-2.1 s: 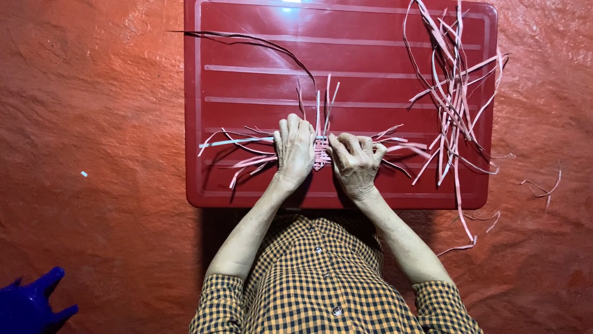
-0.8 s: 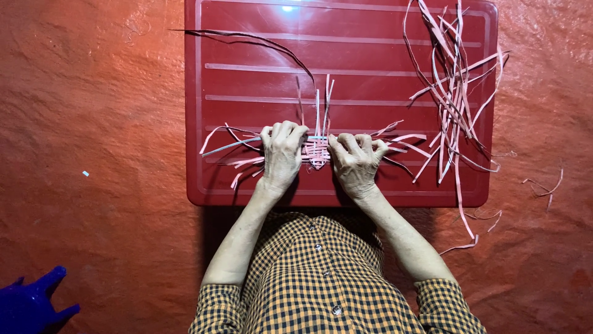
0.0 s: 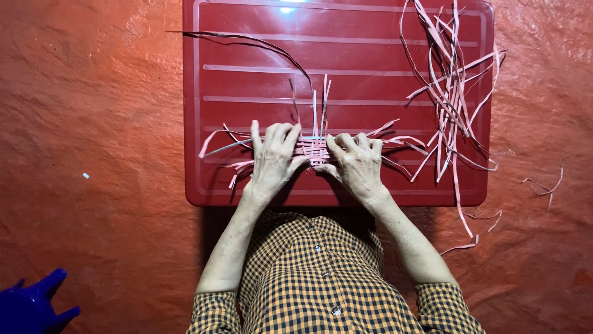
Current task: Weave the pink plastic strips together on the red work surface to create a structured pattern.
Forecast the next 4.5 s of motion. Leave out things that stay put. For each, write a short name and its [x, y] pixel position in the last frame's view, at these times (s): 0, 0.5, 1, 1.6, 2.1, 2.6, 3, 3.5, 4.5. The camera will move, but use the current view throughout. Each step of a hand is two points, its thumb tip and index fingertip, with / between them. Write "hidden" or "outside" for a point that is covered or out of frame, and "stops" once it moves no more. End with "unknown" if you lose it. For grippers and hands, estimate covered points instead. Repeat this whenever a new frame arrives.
woven pink strip piece: [313, 151] [312, 151] [312, 152] [315, 151] [317, 151] [318, 150] [319, 150] [320, 149] [327, 146]
left hand: [304, 160]/[300, 126] [309, 159]/[298, 124] [307, 163]/[302, 131] [307, 129]/[314, 118] [316, 124]/[317, 117] [321, 121]/[320, 110] [320, 121]/[320, 115] [323, 137]/[325, 131] [322, 137]/[325, 135]
right hand: [322, 167]/[328, 138] [321, 168]/[324, 138] [322, 169]/[321, 139] [318, 167]/[323, 137] [314, 166]/[324, 137] [318, 167]/[324, 138] [319, 166]/[324, 139] [318, 167]/[324, 137] [424, 93]/[428, 87]

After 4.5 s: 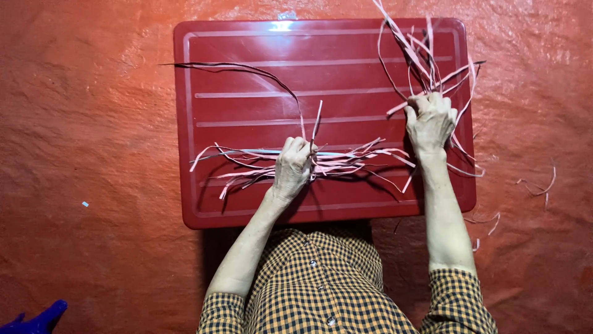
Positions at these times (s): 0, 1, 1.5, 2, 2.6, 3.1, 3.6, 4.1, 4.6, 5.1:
pink plastic strip: [428, 96] [309, 135] [313, 148] [314, 147] [308, 147] stops
left hand: [311, 156]/[314, 154] [309, 152]/[311, 157] [307, 156]/[310, 153] [308, 153]/[309, 152] [294, 142]/[295, 124] [286, 148]/[280, 150] [285, 151]/[279, 148] [309, 167]/[301, 142] [313, 171]/[300, 145] [314, 171]/[299, 147]
right hand: [406, 108]/[409, 102] [310, 136]/[310, 131] [323, 146]/[321, 142] [330, 140]/[326, 133] [313, 174]/[319, 147] stops

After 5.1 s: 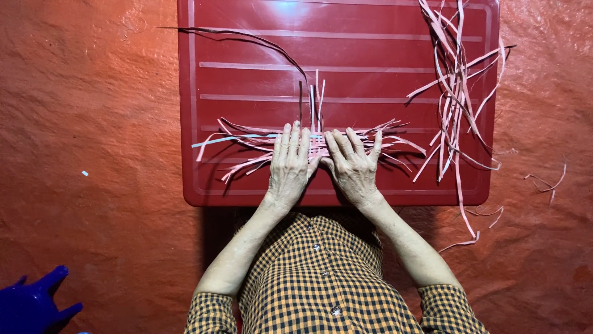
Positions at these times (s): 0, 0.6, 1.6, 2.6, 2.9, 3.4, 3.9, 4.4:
left hand: [322, 154]/[307, 128] [307, 161]/[298, 133] [309, 149]/[307, 135] [309, 147]/[310, 132] [309, 147]/[311, 132] [307, 147]/[309, 133] [304, 144]/[308, 134] [315, 125]/[310, 106]

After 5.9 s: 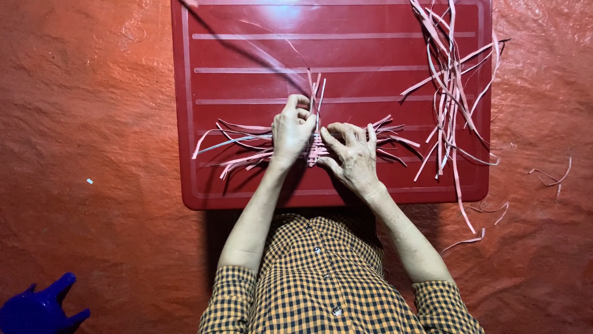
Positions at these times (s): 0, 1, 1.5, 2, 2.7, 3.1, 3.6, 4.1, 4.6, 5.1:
pink plastic strip: hidden hidden hidden hidden hidden hidden hidden [449, 95] [440, 84] [321, 115]
left hand: [313, 116]/[309, 107] [312, 120]/[308, 115] [315, 117]/[308, 113] [314, 118]/[303, 102] [310, 111]/[308, 108] [310, 113]/[313, 112] [313, 135]/[317, 123] [313, 133]/[316, 122] [314, 135]/[318, 124] [311, 134]/[321, 124]
right hand: [319, 162]/[321, 131] [319, 161]/[318, 131] [318, 160]/[317, 130] [318, 161]/[317, 131] [317, 161]/[315, 130] [315, 162]/[315, 131] [324, 160]/[323, 137] [445, 96]/[452, 97] [436, 93]/[439, 87] [325, 117]/[323, 112]

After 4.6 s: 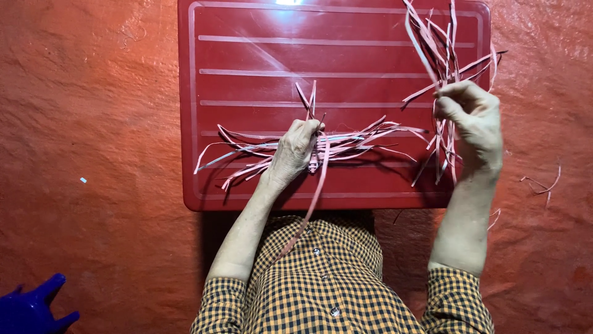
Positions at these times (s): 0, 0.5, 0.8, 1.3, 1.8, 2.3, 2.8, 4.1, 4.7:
woven pink strip piece: [321, 149] [321, 149] [321, 149] [323, 148] [317, 149] [313, 149] [314, 149] [307, 151] [307, 151]
pink plastic strip: [439, 90] [323, 117] [322, 125] [337, 105] [317, 126] [313, 130] [313, 133] [307, 135] [306, 134]
left hand: [316, 137]/[320, 126] [312, 136]/[323, 126] [312, 138]/[318, 127] [314, 139]/[320, 126] [303, 138]/[306, 125] [297, 133]/[301, 134] [299, 134]/[302, 138] [303, 161]/[292, 141] [306, 159]/[299, 139]
right hand: [435, 99]/[438, 93] [326, 120]/[325, 114] [327, 125]/[327, 127] [341, 105]/[340, 107] [323, 125]/[324, 128] [320, 139]/[324, 131] [321, 137]/[325, 132] [308, 169]/[317, 139] [308, 169]/[314, 140]

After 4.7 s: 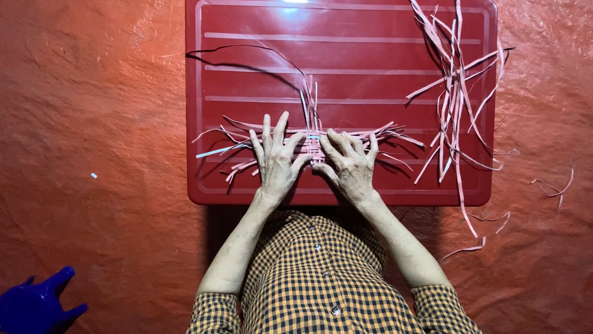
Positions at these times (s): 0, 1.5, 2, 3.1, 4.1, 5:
left hand: [312, 156]/[305, 136] [314, 156]/[304, 122] [319, 110]/[318, 96] [310, 107]/[316, 98] [315, 109]/[317, 108] [320, 107]/[319, 111]

